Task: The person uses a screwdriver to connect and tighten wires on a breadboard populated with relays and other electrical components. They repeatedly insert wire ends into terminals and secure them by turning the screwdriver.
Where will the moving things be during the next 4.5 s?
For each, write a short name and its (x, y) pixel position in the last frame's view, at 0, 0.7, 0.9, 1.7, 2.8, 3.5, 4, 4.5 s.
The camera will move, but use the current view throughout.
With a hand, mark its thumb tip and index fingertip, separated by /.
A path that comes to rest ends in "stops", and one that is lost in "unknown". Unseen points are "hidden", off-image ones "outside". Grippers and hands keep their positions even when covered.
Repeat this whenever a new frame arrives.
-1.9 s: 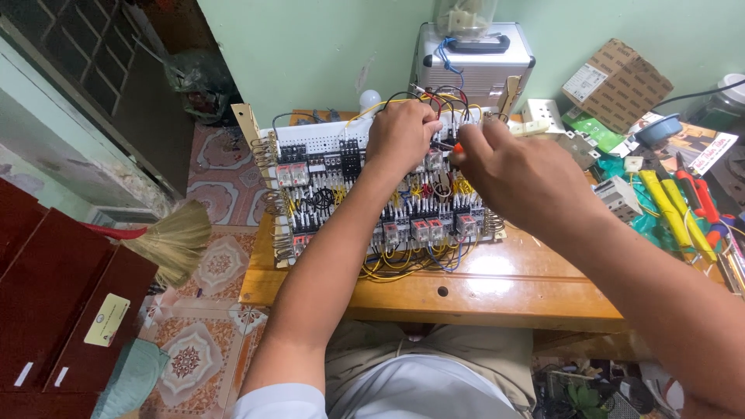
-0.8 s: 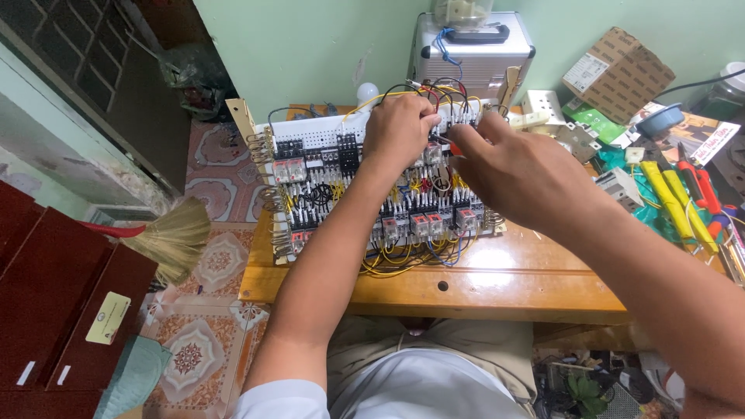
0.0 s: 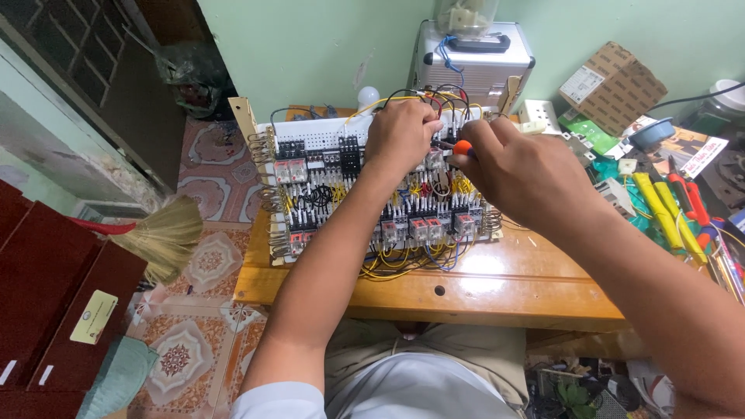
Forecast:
orange and blue screwdriver: (463, 148) (465, 145) (462, 151) (499, 186) (497, 221) (471, 158) (445, 153) (446, 145)
left hand: (439, 125)/(435, 127) (440, 124)/(434, 129) (439, 124)/(434, 128) (421, 86)/(404, 68) (429, 111)/(433, 110) (424, 116)/(422, 119) stops
right hand: (461, 155)/(481, 147) (461, 150)/(485, 146) (468, 159)/(484, 159) (528, 174)/(523, 182) (520, 210)/(518, 221) (472, 167)/(487, 160) (450, 161)/(452, 152) (453, 147)/(458, 143)

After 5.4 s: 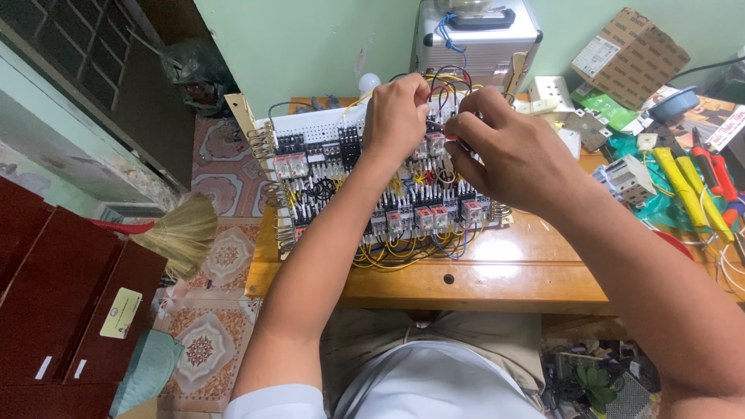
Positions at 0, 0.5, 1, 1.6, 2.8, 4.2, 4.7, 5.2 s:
orange and blue screwdriver: (452, 137) (438, 130) hidden hidden (557, 253) (547, 255) (551, 259) (558, 279)
black wire with white ferrules: hidden hidden hidden hidden hidden hidden (608, 98) (481, 250)
left hand: (426, 107)/(425, 103) (424, 106)/(424, 98) (411, 105)/(424, 98) (417, 105)/(429, 97) (415, 86)/(414, 78) (518, 147)/(522, 145) (584, 104)/(591, 100) (464, 265)/(466, 255)
right hand: (454, 144)/(452, 128) (441, 135)/(452, 127) (443, 130)/(451, 113) (453, 134)/(455, 108) (581, 251)/(566, 247) (558, 252)/(551, 249) (580, 252)/(563, 245) (526, 279)/(533, 262)

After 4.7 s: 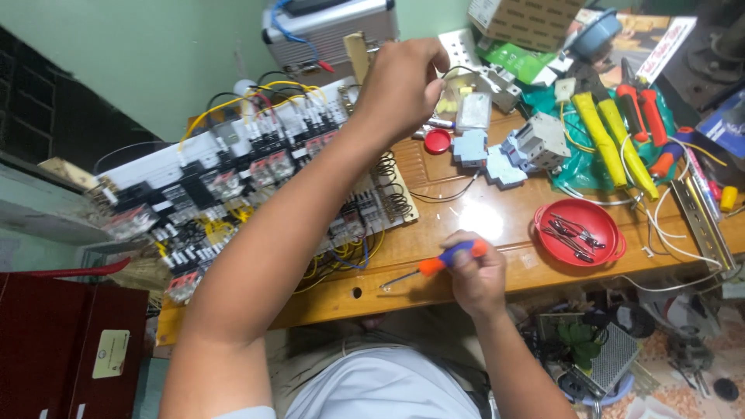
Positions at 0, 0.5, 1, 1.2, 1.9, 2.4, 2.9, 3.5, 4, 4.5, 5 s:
orange and blue screwdriver: (432, 267) (407, 306) (328, 328) (317, 335) (324, 334) (370, 291) (281, 220) (258, 195) (249, 182) (255, 173) (236, 180)
black wire with white ferrules: (461, 69) (328, 285) (286, 319) (287, 327) (267, 298) (212, 174) (297, 97) (309, 101) (306, 97) (298, 99) (296, 96)
left hand: (438, 81)/(443, 74) (312, 305)/(315, 293) (287, 336)/(281, 300) (290, 328)/(292, 323) (278, 332)/(288, 319) (212, 199)/(230, 214) (281, 112)/(286, 114) (286, 125)/(288, 123) (286, 126)/(288, 123) (280, 125)/(285, 124) (286, 124)/(280, 128)
right hand: (458, 255)/(447, 246) (373, 312)/(385, 288) (303, 327)/(305, 320) (292, 337)/(297, 329) (296, 333)/(300, 326) (340, 287)/(345, 273) (286, 245)/(298, 221) (263, 213)/(254, 200) (259, 184)/(245, 176) (264, 191)/(262, 187) (275, 194)/(237, 188)

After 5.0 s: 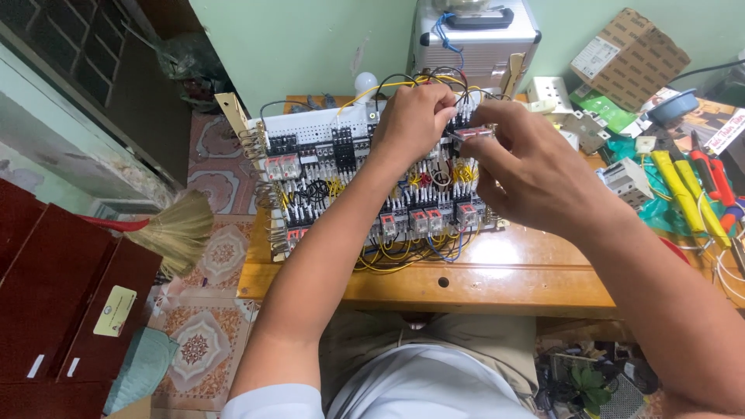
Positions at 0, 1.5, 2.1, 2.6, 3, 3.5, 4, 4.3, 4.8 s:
right hand: (484, 160)/(471, 145) (472, 169)/(471, 151) (476, 173)/(473, 158) (484, 150)/(473, 133) (465, 159)/(475, 141) (488, 156)/(473, 137) (484, 162)/(476, 147) (480, 164)/(476, 150) (471, 165)/(480, 145)

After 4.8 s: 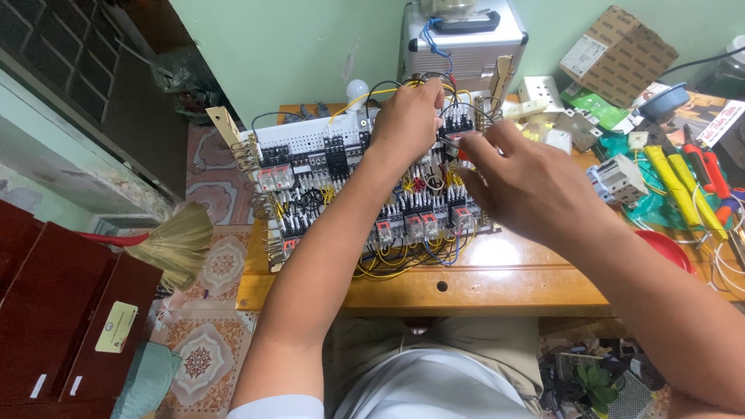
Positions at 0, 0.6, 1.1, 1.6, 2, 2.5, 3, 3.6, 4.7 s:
orange and blue screwdriver: (458, 147) (461, 149) (454, 150) (455, 151) (455, 151) (526, 242) (522, 259) (506, 124) (445, 86)
black wire with white ferrules: (466, 104) (465, 104) (465, 104) (465, 103) (464, 103) (460, 110) (421, 76) (416, 88) (400, 87)
left hand: (435, 121)/(434, 109) (435, 121)/(433, 109) (437, 121)/(434, 111) (437, 121)/(434, 110) (436, 120)/(433, 111) (436, 118)/(438, 117) (414, 53)/(410, 56) (384, 80)/(390, 76) (376, 107)/(379, 105)
right hand: (463, 170)/(470, 150) (459, 165)/(471, 141) (466, 162)/(466, 149) (468, 161)/(473, 158) (446, 168)/(483, 163) (562, 225)/(558, 227) (551, 242)/(548, 247) (466, 130)/(483, 120) (431, 92)/(442, 86)

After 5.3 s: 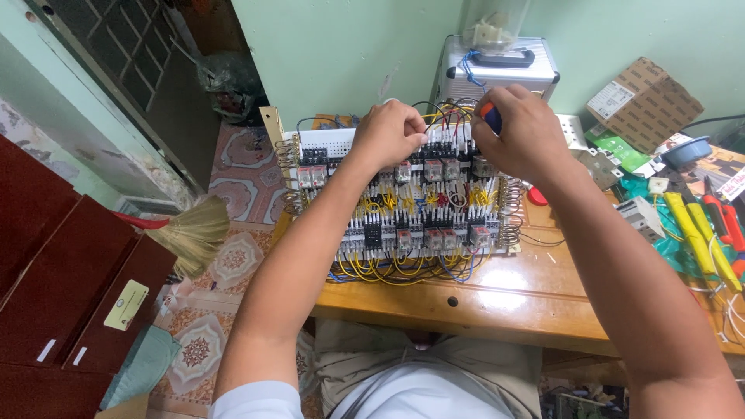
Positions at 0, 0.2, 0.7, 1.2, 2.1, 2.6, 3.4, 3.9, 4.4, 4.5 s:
orange and blue screwdriver: (489, 116) (489, 125) (483, 108) (486, 106) (463, 169) (451, 167) (434, 163) (439, 162) stops
left hand: (421, 140)/(425, 136) (422, 144)/(425, 139) (420, 129)/(429, 112) (433, 132)/(433, 116) (426, 135)/(429, 123) (426, 134)/(430, 122) (423, 135)/(426, 114) stops
right hand: (478, 123)/(480, 113) (474, 135)/(478, 123) (470, 114)/(473, 102) (471, 108)/(482, 110) (472, 184)/(479, 173) (453, 187)/(456, 179) (445, 183)/(440, 174) (453, 178)/(444, 175) (442, 190)/(439, 176) (441, 191)/(439, 177)

